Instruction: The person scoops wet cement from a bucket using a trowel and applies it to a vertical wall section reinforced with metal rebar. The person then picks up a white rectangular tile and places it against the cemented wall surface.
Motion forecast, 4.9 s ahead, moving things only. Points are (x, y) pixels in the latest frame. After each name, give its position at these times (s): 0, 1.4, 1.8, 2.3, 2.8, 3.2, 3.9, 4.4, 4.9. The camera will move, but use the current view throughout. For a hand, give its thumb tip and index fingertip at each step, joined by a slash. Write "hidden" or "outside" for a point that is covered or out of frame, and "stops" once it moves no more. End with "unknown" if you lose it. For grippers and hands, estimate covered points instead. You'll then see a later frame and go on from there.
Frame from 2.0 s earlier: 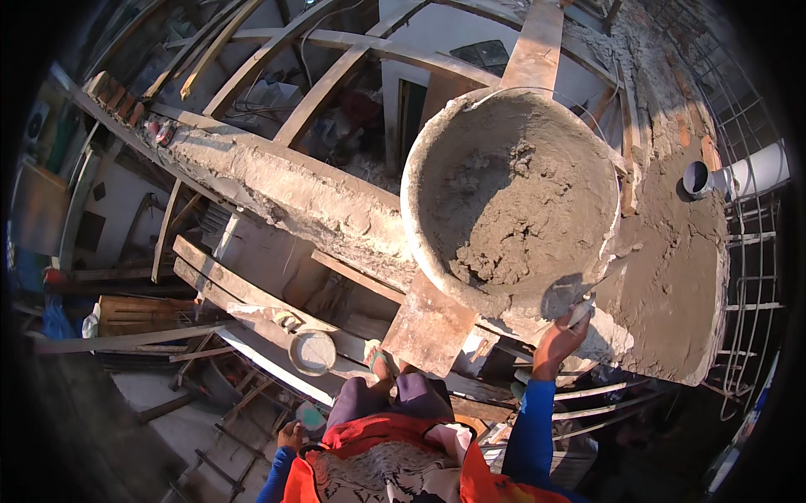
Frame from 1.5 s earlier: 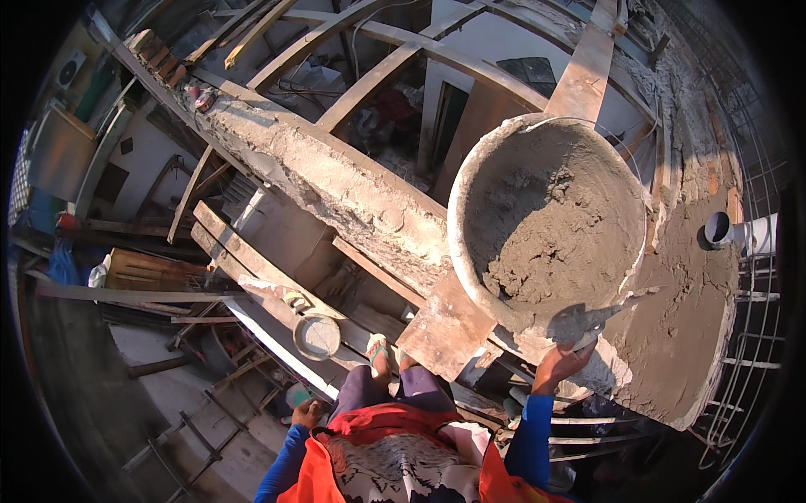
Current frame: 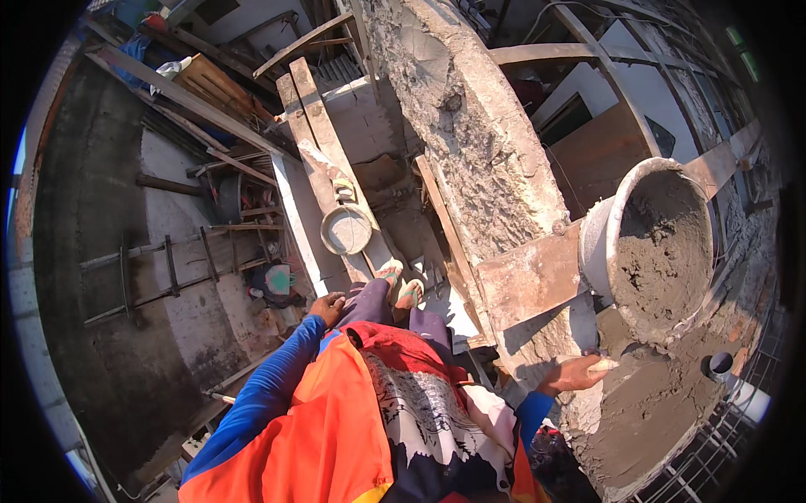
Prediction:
metal trowel with pale handle: (625, 361) (381, 219) (364, 210) (372, 221) (395, 236) (401, 237) (326, 213) (284, 211) (341, 282)
small grey bucket: (346, 230) (346, 230) (346, 230) (346, 230) (346, 230) (350, 231) (325, 284) (371, 319) (411, 336)
left hand: (342, 300)/(343, 296) (330, 337)/(333, 335) (328, 327)/(329, 327) (344, 299)/(347, 300) (364, 242)/(358, 243) (374, 230)/(371, 232) (328, 269)/(338, 282) (378, 323)/(389, 328) (416, 332)/(427, 334)
right hand: (601, 355)/(610, 362) (385, 246)/(389, 250) (375, 233)/(381, 235) (384, 238)/(391, 239) (401, 259)/(406, 260) (406, 264)/(412, 264) (343, 224)/(347, 220) (298, 203)/(296, 194) (340, 263)/(334, 264)

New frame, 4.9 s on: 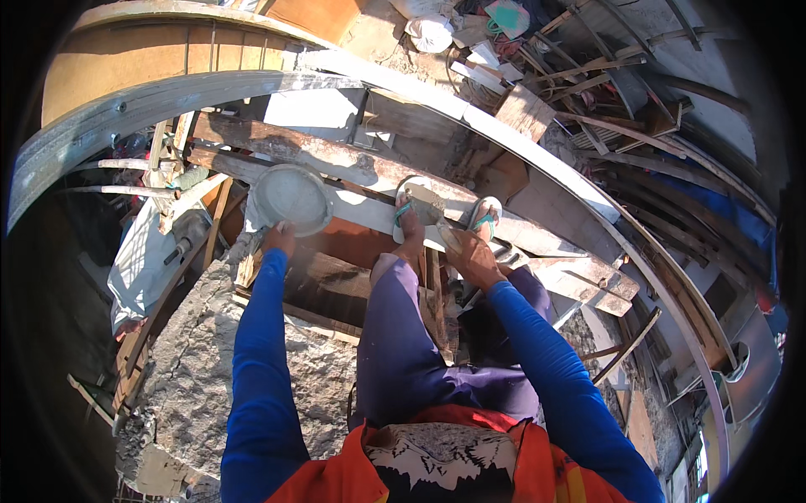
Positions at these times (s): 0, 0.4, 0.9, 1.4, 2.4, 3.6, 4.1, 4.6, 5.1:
metal trowel with pale handle: (428, 210) (373, 176) (364, 205) hidden hidden hidden hidden hidden hidden
small grey bucket: (292, 201) (288, 199) (321, 178) hidden hidden hidden hidden hidden hidden
long white rectangular block: hidden hidden hidden (565, 300) (549, 310) (566, 383) (573, 294) (541, 245) (568, 256)
left hand: (291, 221)/(282, 221) (288, 233)/(279, 234) (300, 197)/(275, 189) (359, 118)/(345, 105) (455, 85)/(449, 82) (535, 271)/(524, 281) (551, 184)/(545, 190) (546, 184)/(539, 178) (588, 211)/(578, 202)
right hand: (449, 251)/(457, 230) (383, 208)/(389, 191) (374, 212)/(376, 201) (591, 238)/(592, 237) (538, 291)/(546, 321) (574, 432)/(589, 441) (572, 365)/(576, 357) (540, 299)/(534, 293) (543, 316)/(537, 319)

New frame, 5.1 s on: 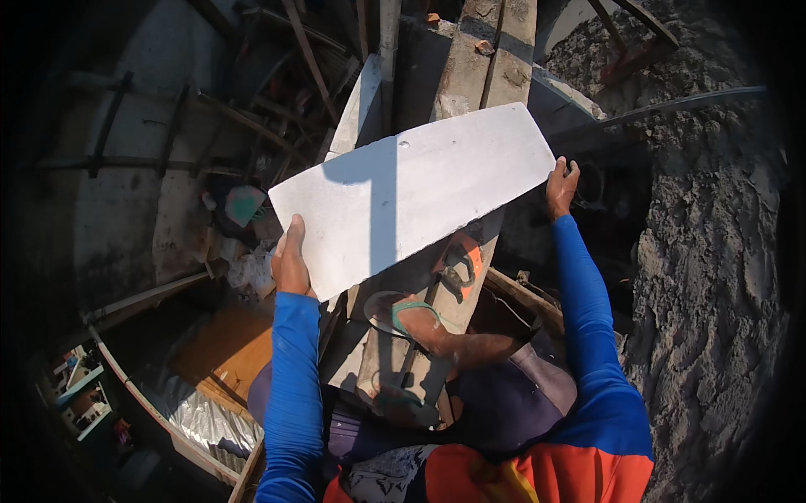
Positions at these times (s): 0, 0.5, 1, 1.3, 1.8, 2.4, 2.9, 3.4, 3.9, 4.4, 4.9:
long white rectangular block: (413, 191) (412, 195) (417, 212) (418, 217) (420, 216) (428, 209) (443, 177) (453, 168) (431, 186) (409, 217) (406, 221)
hand saw with yellow-orange handle: (458, 258) (462, 255) (486, 300) (486, 306) (541, 305) (502, 211) (492, 171) (472, 186) (466, 215) stops
left hand: (297, 217)/(310, 215) (296, 213)/(307, 210) (310, 235)/(324, 228) (328, 255)/(339, 252) (326, 247)/(332, 252) (343, 239)/(345, 250) (375, 195)/(369, 205) (395, 225)/(382, 221) (400, 227)/(383, 220) stops
right hand: (563, 158)/(572, 161) (450, 281)/(450, 263) (481, 377)/(492, 348) (515, 391)/(529, 369) (539, 367)/(547, 353) (544, 270)/(539, 276) (526, 212)/(521, 217) (476, 236)/(472, 237) (502, 310)/(514, 296) unknown

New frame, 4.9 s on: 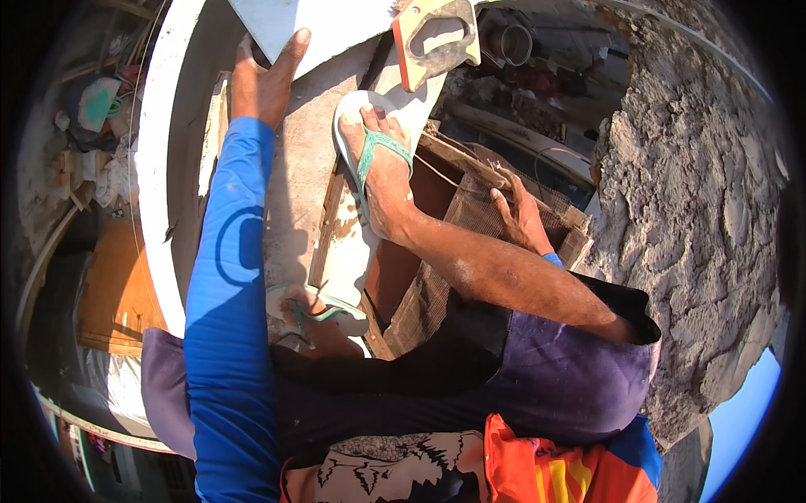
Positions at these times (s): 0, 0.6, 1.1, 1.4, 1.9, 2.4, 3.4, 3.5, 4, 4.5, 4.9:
long white rectangular block: (321, 19) outside outside outside outside outside outside outside outside outside outside
left hand: (308, 35)/(271, 33) (304, 35)/(262, 33) (299, 36)/(264, 34) (290, 36)/(260, 34) (262, 37)/(242, 42) (231, 47)/(217, 42) (224, 53)/(220, 23) (228, 49)/(219, 22) (247, 20)/(229, 21) (265, 45)/(247, 48) (289, 39)/(266, 45)
right hand: (497, 193)/(504, 173) (486, 193)/(494, 174) (482, 193)/(487, 174) (474, 195)/(478, 180) (422, 193)/(425, 177) (397, 191)/(400, 176) (376, 174)/(378, 165) (373, 170)/(374, 163) (378, 175)/(374, 171) (432, 199)/(431, 192) (440, 174)/(439, 163)

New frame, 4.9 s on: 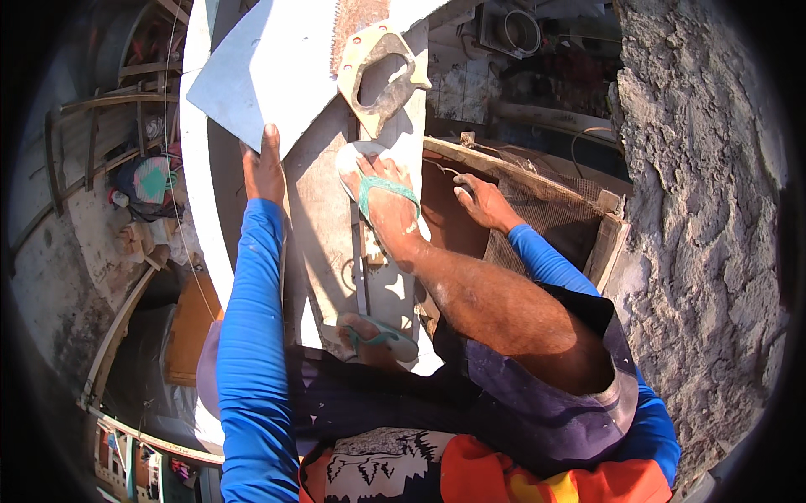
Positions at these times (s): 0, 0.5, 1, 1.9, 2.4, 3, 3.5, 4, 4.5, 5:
long white rectangular block: (302, 57) (311, 47) (315, 35) (354, 3) stops
left hand: (272, 125)/(266, 127) (266, 128)/(262, 130) (268, 130)/(255, 126) (276, 158)/(230, 139) (352, 323)/(316, 278) (310, 343)/(244, 291) (269, 283)/(228, 230) (270, 148)/(264, 132) (272, 143)/(269, 135) (271, 140)/(270, 133)
right hand: (459, 192)/(459, 181) (465, 198)/(465, 187) (462, 187)/(462, 175) (398, 86)/(417, 66) (400, 44)/(395, 49) (356, 155)/(349, 157) (376, 177)/(372, 178) (595, 465)/(637, 361) (627, 450)/(677, 344) (644, 433)/(679, 340)

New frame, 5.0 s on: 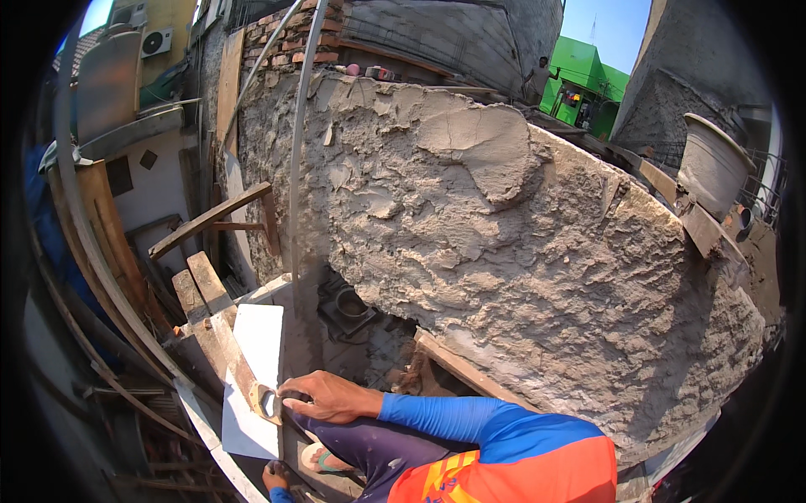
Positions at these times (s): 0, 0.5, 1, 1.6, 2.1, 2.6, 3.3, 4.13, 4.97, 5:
short white block: hidden hidden hidden (346, 356) (346, 356) (346, 356) (345, 366) (332, 376) (216, 450) (214, 459)
left hand: (277, 462)/(275, 460) (273, 465)/(274, 463) (276, 471)/(273, 468) (282, 487)/(275, 485) unknown
right hand: (290, 404)/(283, 391) (292, 399)/(286, 389) (304, 381)/(294, 378) (374, 382)/(378, 378) (372, 370)/(376, 357) (368, 362)/(390, 353) (353, 375)/(388, 378) (363, 368)/(372, 339) (229, 444)/(172, 393) (226, 448)/(169, 395)

